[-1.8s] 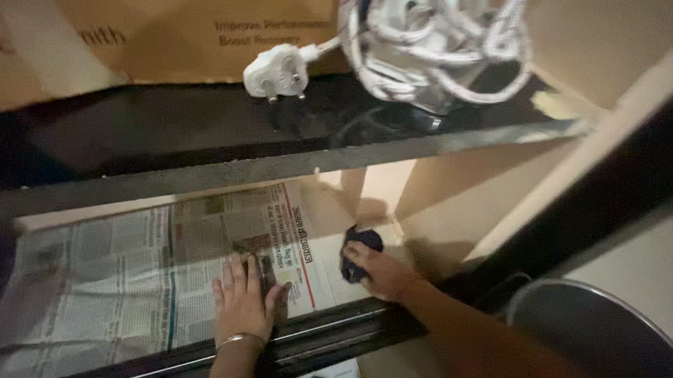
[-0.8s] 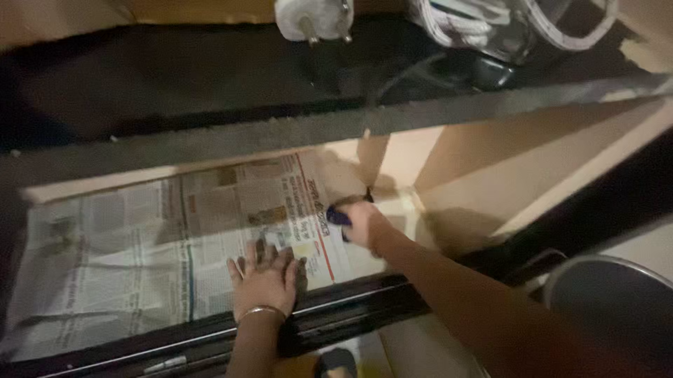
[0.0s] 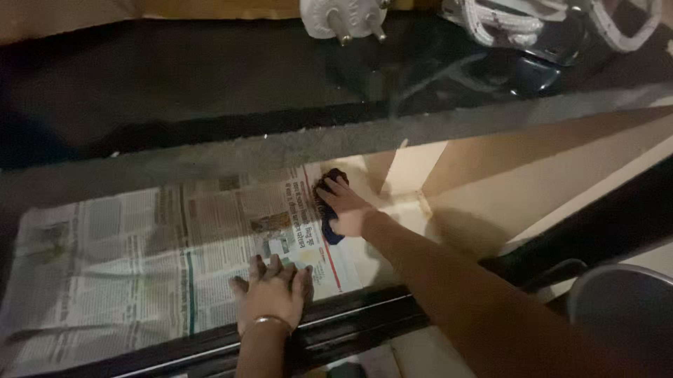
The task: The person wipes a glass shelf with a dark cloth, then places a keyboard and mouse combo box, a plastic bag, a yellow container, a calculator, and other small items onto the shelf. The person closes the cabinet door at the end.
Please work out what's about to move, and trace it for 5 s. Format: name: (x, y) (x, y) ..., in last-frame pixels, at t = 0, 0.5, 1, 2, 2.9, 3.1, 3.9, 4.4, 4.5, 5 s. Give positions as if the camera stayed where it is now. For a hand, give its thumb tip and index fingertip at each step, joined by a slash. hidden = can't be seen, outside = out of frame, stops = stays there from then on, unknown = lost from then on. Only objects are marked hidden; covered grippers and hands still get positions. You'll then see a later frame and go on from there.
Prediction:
dark cloth: (331, 205) (341, 206) (406, 231) outside hidden hidden hidden hidden hidden hidden
yellow keyboard and mouse combo box: (352, 367) (352, 367) (352, 367) (352, 367) (352, 367) (352, 367) (352, 367) (352, 367) (352, 367) outside
left hand: (302, 270)/(290, 266) (269, 262)/(257, 246) (275, 271)/(257, 248) outside outside outside outside outside outside outside
right hand: (332, 220)/(319, 184) (352, 215)/(352, 200) (397, 239)/(402, 234) outside/(503, 353) outside outside outside outside outside outside

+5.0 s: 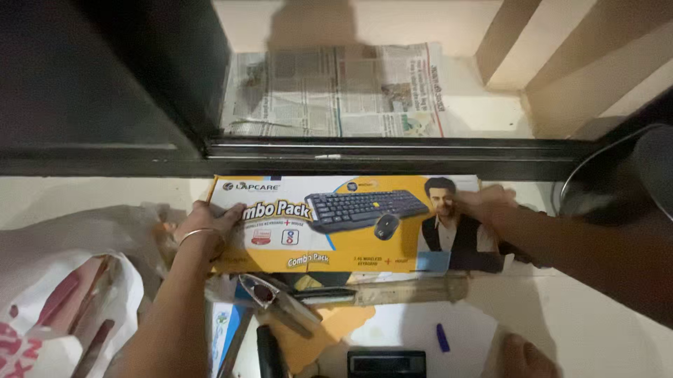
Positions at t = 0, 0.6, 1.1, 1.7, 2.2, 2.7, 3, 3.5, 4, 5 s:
dark cloth: (526, 252) (526, 252) (526, 252) (526, 252) (526, 252) (526, 252) (506, 193) (568, 233) (577, 222) (597, 196)
yellow keyboard and mouse combo box: (352, 223) (332, 210) (368, 206) (390, 204) (414, 198) (374, 187) (334, 177) (362, 177) (365, 177) (358, 180)
left hand: (247, 207)/(212, 217) (173, 175)/(177, 200) (221, 188)/(241, 212) (228, 186)/(258, 201) (243, 179)/(271, 199) (285, 144)/(246, 120) (386, 192)/(365, 122) (370, 229)/(363, 157) (371, 223)/(361, 160) (360, 222)/(349, 159)
right hand: (450, 198)/(473, 209) (456, 164)/(465, 183) (448, 149)/(464, 141) (318, 248)/(298, 218) (269, 247)/(242, 212) (405, 179)/(412, 136) (478, 212)/(532, 182) (560, 248)/(543, 222) (445, 216)/(434, 196) (567, 185)/(543, 186)

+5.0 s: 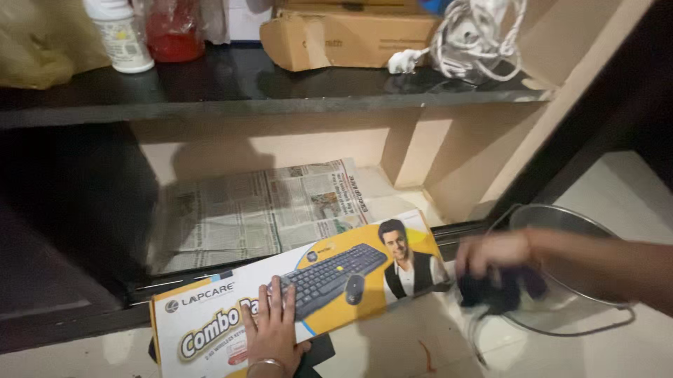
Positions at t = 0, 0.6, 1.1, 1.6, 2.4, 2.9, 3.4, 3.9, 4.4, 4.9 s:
dark cloth: (494, 289) (291, 302) (190, 353) (292, 223) (301, 244) (266, 317) outside (148, 320) (341, 229) (399, 242)
yellow keyboard and mouse combo box: (305, 294) (332, 300) (331, 308) (325, 299) (336, 330) (334, 312) (330, 310) (332, 315) (301, 305) (310, 292)
left hand: (311, 350)/(290, 284) outside/(189, 339) outside/(172, 338) outside/(167, 371) (92, 289)/(110, 265) (99, 262)/(107, 245) (101, 264)/(121, 246) (100, 255)/(105, 245) (102, 253)/(111, 246) (113, 250)/(122, 237)
right hand: (476, 274)/(461, 275) (300, 325)/(305, 292) (213, 356)/(197, 346) (302, 206)/(284, 197) (297, 251)/(317, 219) (311, 292)/(327, 255) outside (168, 322)/(181, 277) (372, 229)/(370, 210) (420, 257)/(417, 243)

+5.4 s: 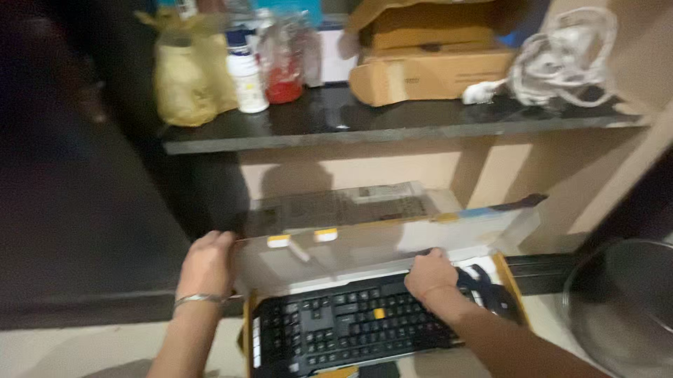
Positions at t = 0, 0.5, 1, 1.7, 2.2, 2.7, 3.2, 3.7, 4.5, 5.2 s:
dark cloth: (468, 281) (263, 315) (347, 344) outside stops
yellow keyboard and mouse combo box: (379, 299) (380, 306) (377, 304) (348, 287) (356, 296) (360, 292) (369, 262) (371, 279) (379, 278) (376, 280)
left hand: (225, 250)/(233, 237) (224, 265)/(226, 257) (223, 266)/(223, 249) (218, 312)/(205, 323) (263, 308)/(236, 296) (244, 301)/(226, 316) (245, 287)/(242, 292) (236, 317)/(236, 331) (249, 342)/(250, 341) (241, 353)/(245, 347)
right hand: (415, 274)/(423, 268) (267, 359)/(251, 341) outside (490, 313)/(467, 314) (439, 281)/(470, 280) (456, 278)/(469, 277) (485, 240)/(495, 249) (512, 270)/(513, 289) (515, 278)/(507, 285) (511, 275)/(512, 282)

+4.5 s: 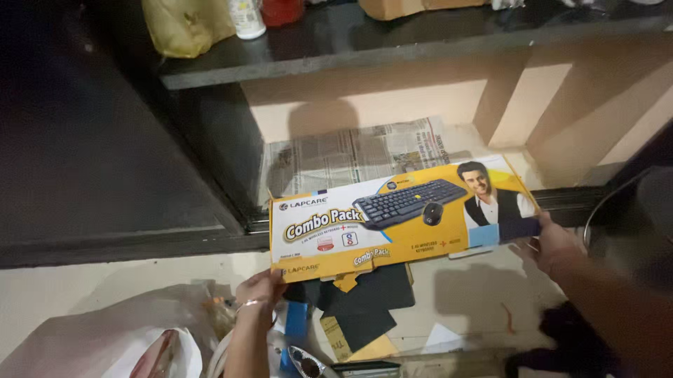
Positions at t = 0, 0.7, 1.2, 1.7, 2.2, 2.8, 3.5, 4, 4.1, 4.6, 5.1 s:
left hand: (277, 272)/(278, 271) (270, 281)/(275, 276) (268, 280)/(273, 279) (276, 280)/(276, 272) (280, 276)/(276, 268) (278, 294)/(262, 255) (269, 276)/(276, 278) (267, 282)/(275, 283) (269, 283)/(276, 284) (273, 281)/(275, 275) (275, 280)/(272, 269)
right hand: (546, 217)/(537, 225) (542, 215)/(542, 222) (537, 214)/(530, 219) (538, 216)/(527, 220) (542, 218)/(531, 222) (533, 232)/(533, 223) (531, 214)/(539, 205) stops

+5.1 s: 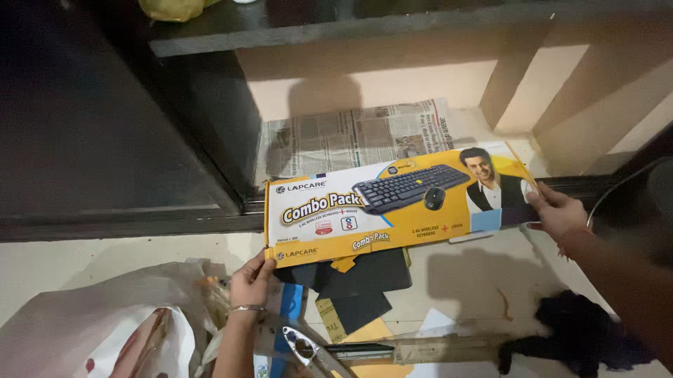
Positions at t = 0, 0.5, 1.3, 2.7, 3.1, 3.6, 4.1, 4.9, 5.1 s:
yellow keyboard and mouse combo box: (397, 204) (389, 199) (344, 140) (350, 118) (359, 123) stops
white plastic bag with red print: (110, 325) (110, 325) (110, 325) (110, 325) (110, 325) (110, 325) (110, 325) (110, 325) (160, 364)
left hand: (271, 260)/(268, 250) (286, 255)/(259, 219) (247, 191)/(235, 183) (311, 185)/(305, 191) (279, 203)/(263, 188) (296, 269)/(262, 240) (253, 246)/(216, 214) outside outside
right hand: (529, 192)/(536, 184) (519, 193)/(520, 185) (464, 130)/(461, 128) (370, 154)/(360, 149) (356, 176)/(352, 175) (355, 252)/(344, 237) (326, 230)/(343, 173) (226, 286)/(246, 217) (188, 306)/(214, 246)

